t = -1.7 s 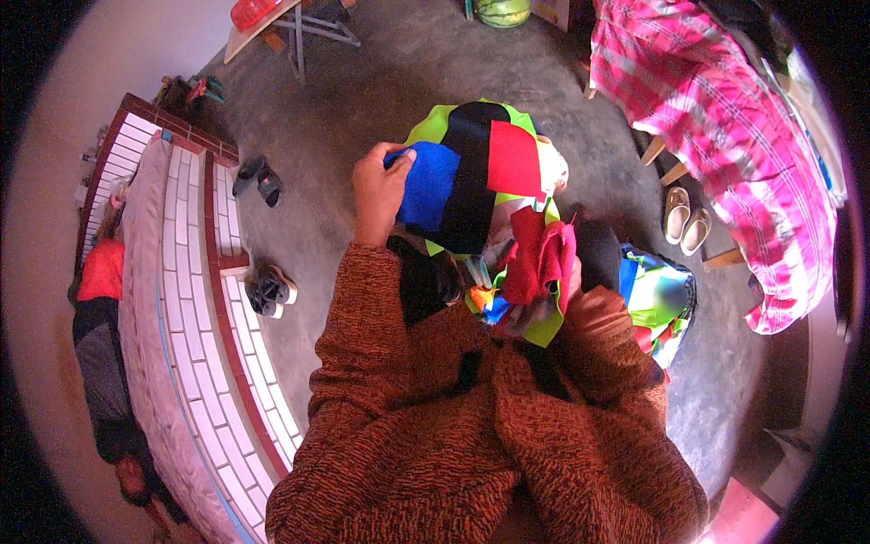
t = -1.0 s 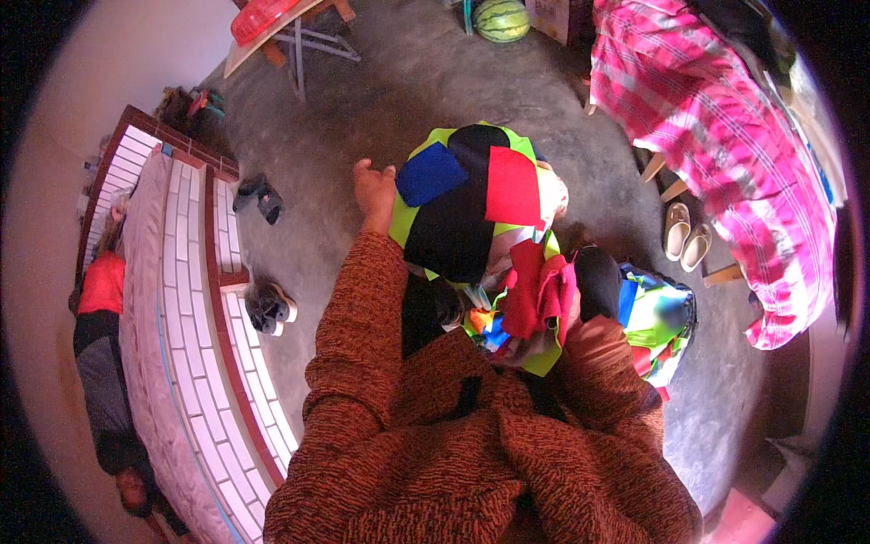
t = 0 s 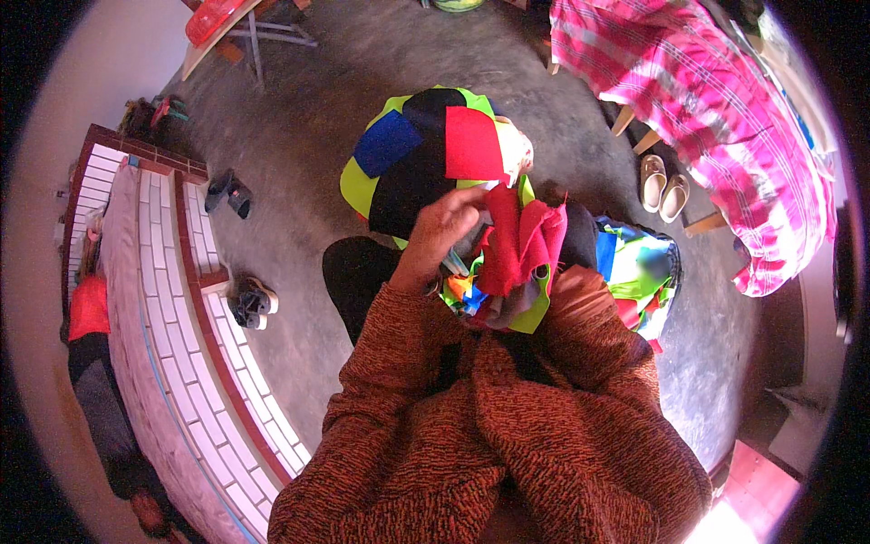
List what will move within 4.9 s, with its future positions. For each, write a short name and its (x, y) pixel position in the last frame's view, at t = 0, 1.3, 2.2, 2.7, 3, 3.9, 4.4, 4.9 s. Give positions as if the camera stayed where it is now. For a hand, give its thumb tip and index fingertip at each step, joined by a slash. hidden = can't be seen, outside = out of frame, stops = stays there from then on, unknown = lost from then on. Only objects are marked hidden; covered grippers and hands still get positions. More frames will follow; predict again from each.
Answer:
red fabric strip: (500, 245) (434, 237) (483, 264) (435, 217) (435, 163) (436, 170) (417, 168) (417, 168)
pink fabric piece with seam: (544, 234) (525, 192) (509, 213) (530, 191) (539, 184) (548, 178) (513, 195) (486, 227)
neon green fabric piece: (531, 313) (517, 288) (519, 300) (523, 286) (525, 277) (529, 265) (513, 281) (511, 193)
left hand: (474, 209)/(485, 196) (301, 224)/(329, 216) (479, 251)/(478, 237) (363, 191)/(384, 188) (363, 122)/(374, 121) (422, 173)/(413, 149) (465, 189)/(453, 155) (467, 206)/(467, 190)
right hand: (530, 220)/(502, 216) (533, 206)/(499, 193) (523, 222)/(486, 206) (533, 202)/(505, 191) (540, 197)/(517, 188) (535, 209)/(528, 200) (527, 214)/(508, 209) (514, 209)/(494, 192)

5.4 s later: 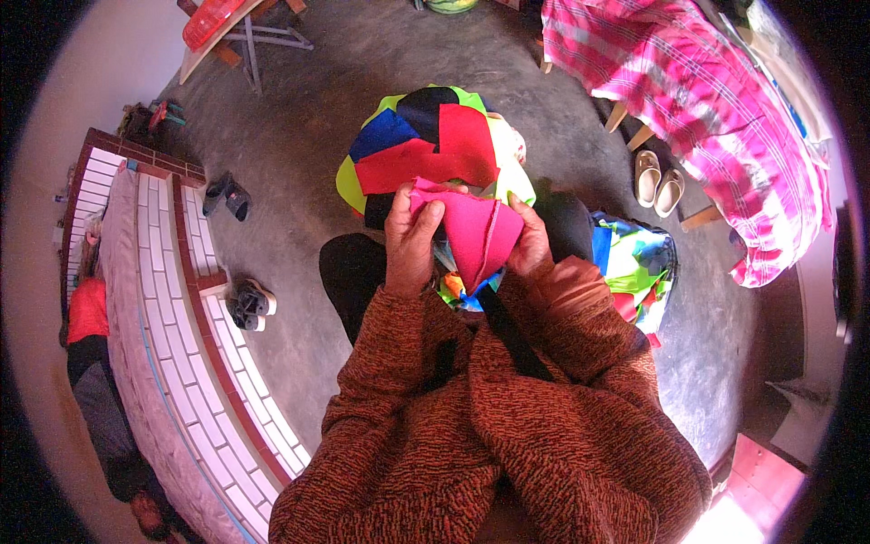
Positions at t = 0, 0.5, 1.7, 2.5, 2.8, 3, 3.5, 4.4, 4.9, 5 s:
pink fabric piece with seam: (476, 231) (447, 229) (452, 227) (395, 216) (298, 198) (292, 133) (381, 137) (393, 132) stops
pale lavender fabric piece: hidden hidden hidden hidden (501, 197) (481, 136) hidden hidden hidden hidden
neon green fabric piece: (514, 188) (516, 202) (500, 237) (529, 183) (534, 144) (504, 87) (502, 98) (558, 195) (512, 184) (512, 184)
left hand: (439, 201)/(441, 183) (394, 203)/(391, 178) (449, 208)/(436, 189) (402, 194)/(392, 183) (364, 166)/(358, 156) (336, 101)/(329, 91) (430, 143)/(419, 121) (450, 150)/(437, 131) (513, 204)/(502, 186) (505, 204)/(496, 188)
right hand: (514, 196)/(494, 187) (519, 203)/(502, 190) (494, 221)/(478, 203) (528, 167)/(525, 156) (531, 126)/(531, 121) (498, 62)/(494, 57) (500, 79)/(495, 77) (569, 162)/(560, 159) (513, 180)/(512, 163) (511, 182)/(509, 164)

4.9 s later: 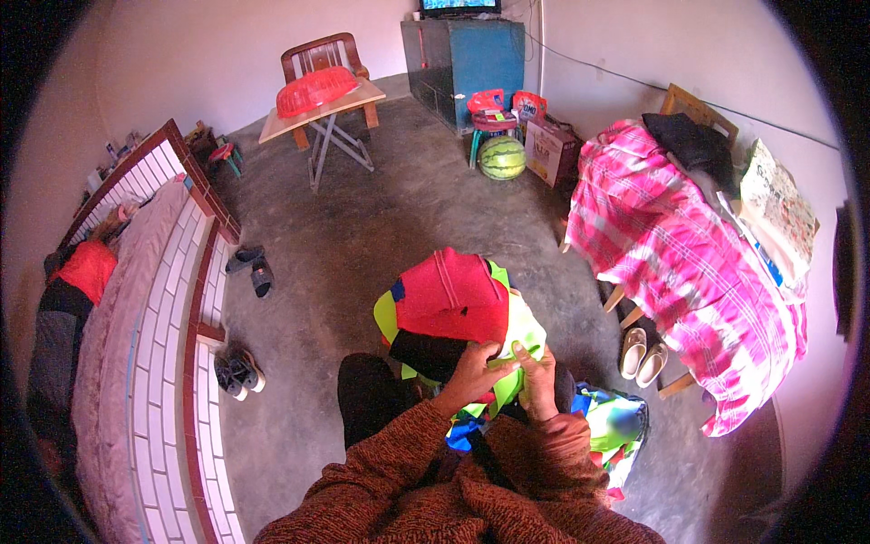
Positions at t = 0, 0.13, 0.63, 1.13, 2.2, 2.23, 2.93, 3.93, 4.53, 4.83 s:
pale lavender fabric piece: hidden hidden hidden hidden (465, 365) (464, 364) (445, 337) (471, 313) stops
neon green fabric piece: (518, 348) (518, 348) (508, 363) (499, 369) (503, 363) (502, 361) (562, 350) (558, 359) stops
left hand: (515, 364)/(509, 348) (509, 362)/(504, 350) (492, 350)/(500, 349) (479, 346)/(488, 351) (454, 333)/(465, 340) (452, 333)/(462, 339) (421, 322)/(437, 315) (431, 309)/(432, 310) (429, 317)/(420, 298) (484, 331)/(480, 303)
right hand: (519, 345)/(521, 332) (518, 347)/(519, 332) (517, 364)/(510, 342) (511, 365)/(509, 342) (533, 349)/(526, 333) (534, 349)/(526, 333) (578, 345)/(569, 335) (575, 349)/(567, 342) stops

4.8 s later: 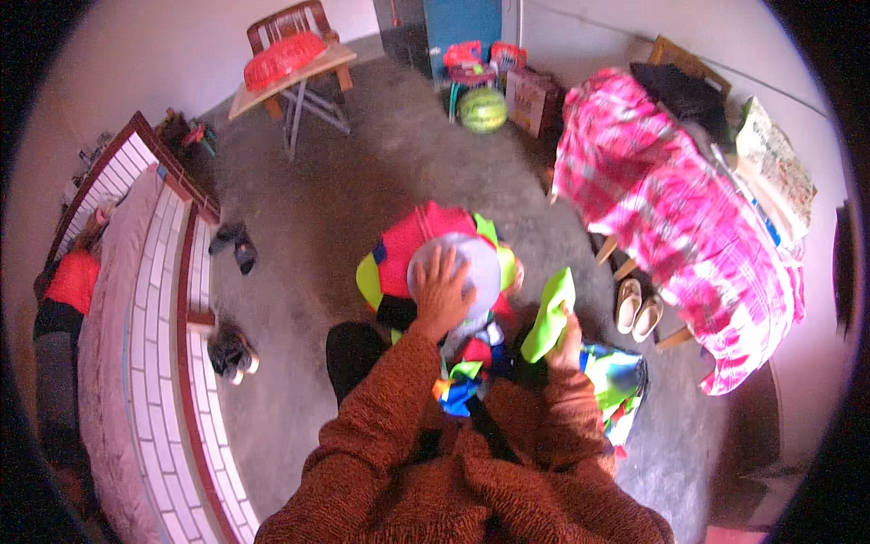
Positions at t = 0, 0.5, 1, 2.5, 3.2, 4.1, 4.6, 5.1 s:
neon green fabric piece: (549, 316) (532, 314) (525, 321) (502, 329) (483, 329) (411, 267) stops
left hand: (474, 289)/(468, 260) (483, 294)/(473, 268) (521, 327)/(517, 308) (490, 317)/(490, 311) (463, 307)/(464, 298) (384, 276)/(371, 253) (388, 268)/(376, 244) (433, 274)/(426, 249)
right hand: (569, 304)/(556, 298) (543, 306)/(534, 295) (530, 315)/(525, 300) (532, 313)/(527, 306) (523, 311)/(522, 310) (528, 310)/(523, 305) (516, 311)/(510, 306) (559, 308)/(555, 303)

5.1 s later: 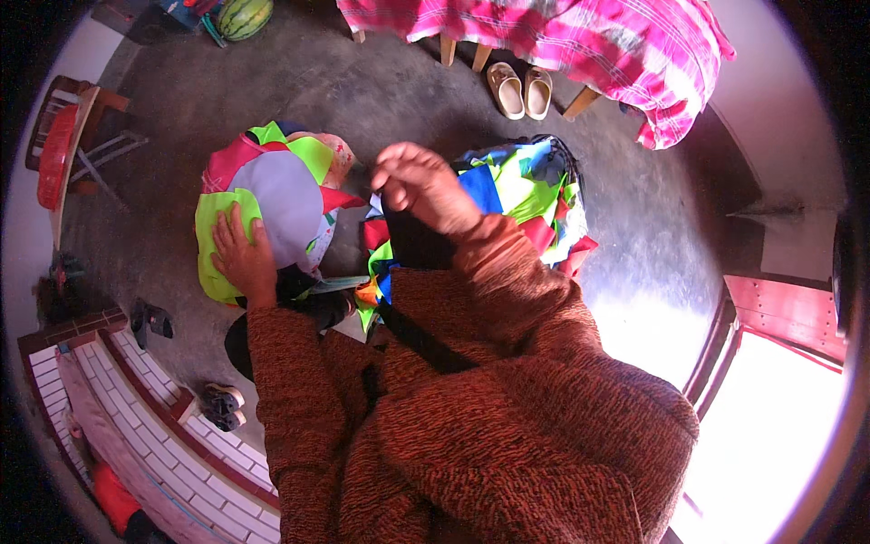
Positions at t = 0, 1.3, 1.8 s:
bunch of navy and neon green scraps: (523, 190) (493, 204) (499, 205)
right hand: (396, 161)/(389, 158) (504, 209)/(513, 208) (500, 205)/(530, 186)

